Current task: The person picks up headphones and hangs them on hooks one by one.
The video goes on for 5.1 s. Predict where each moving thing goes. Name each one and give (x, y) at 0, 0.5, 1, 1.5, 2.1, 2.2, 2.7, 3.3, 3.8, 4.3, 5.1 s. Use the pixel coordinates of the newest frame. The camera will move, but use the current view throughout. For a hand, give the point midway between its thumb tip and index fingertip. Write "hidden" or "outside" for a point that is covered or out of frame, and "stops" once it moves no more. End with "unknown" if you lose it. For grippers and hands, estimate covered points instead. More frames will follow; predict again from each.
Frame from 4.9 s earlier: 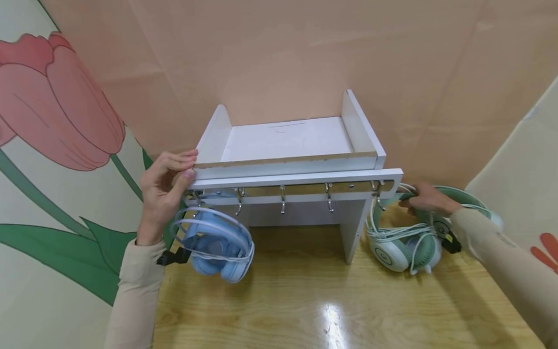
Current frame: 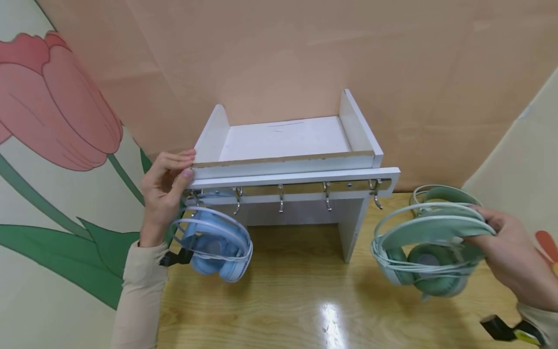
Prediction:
green and white headphones: hidden hidden (410, 258) (396, 262) (378, 263) (375, 263) (360, 259) (347, 258) (335, 257) (322, 256) (310, 254)

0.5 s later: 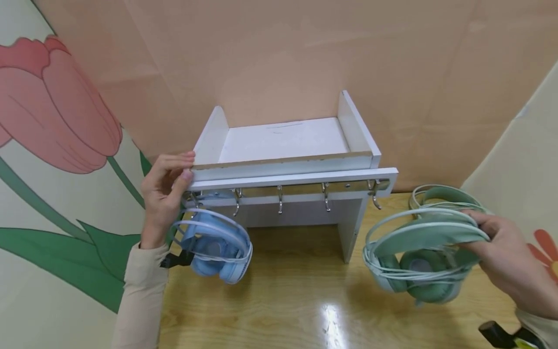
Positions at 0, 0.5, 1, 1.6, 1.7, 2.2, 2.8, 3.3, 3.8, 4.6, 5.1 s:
green and white headphones: hidden (409, 258) (395, 262) (377, 263) (374, 263) (360, 260) (346, 258) (335, 257) (321, 256) (309, 255) (303, 253)

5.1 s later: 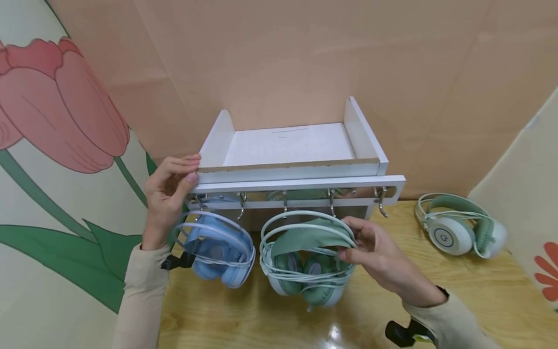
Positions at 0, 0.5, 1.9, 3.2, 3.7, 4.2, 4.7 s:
green and white headphones: (307, 259) (302, 257) (297, 253) (294, 250) (295, 248) (292, 245) (292, 244)
right hand: (343, 246) (338, 245) (329, 239) (321, 233) (317, 231) (320, 228) (330, 227)

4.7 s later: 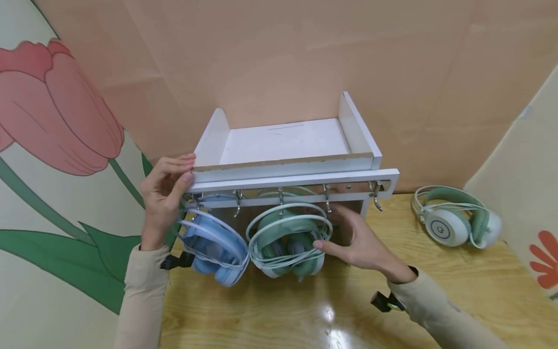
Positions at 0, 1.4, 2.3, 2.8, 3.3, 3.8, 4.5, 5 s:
right hand: (326, 222) (382, 223) (412, 195) (428, 185) (443, 181) (453, 180) (474, 191) (482, 201)

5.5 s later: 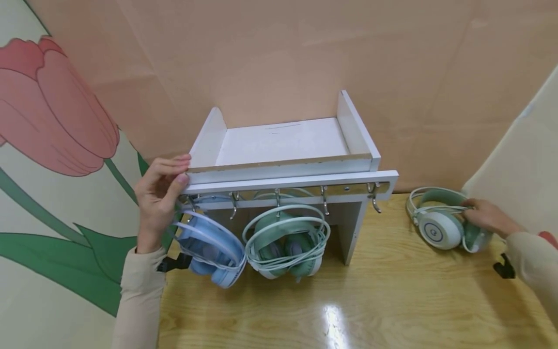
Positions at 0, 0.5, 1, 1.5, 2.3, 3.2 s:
green and white headphones: (448, 220) (445, 223) (441, 226) stops
right hand: (475, 209) (472, 212) (467, 215) (466, 218) (464, 204) (463, 205)

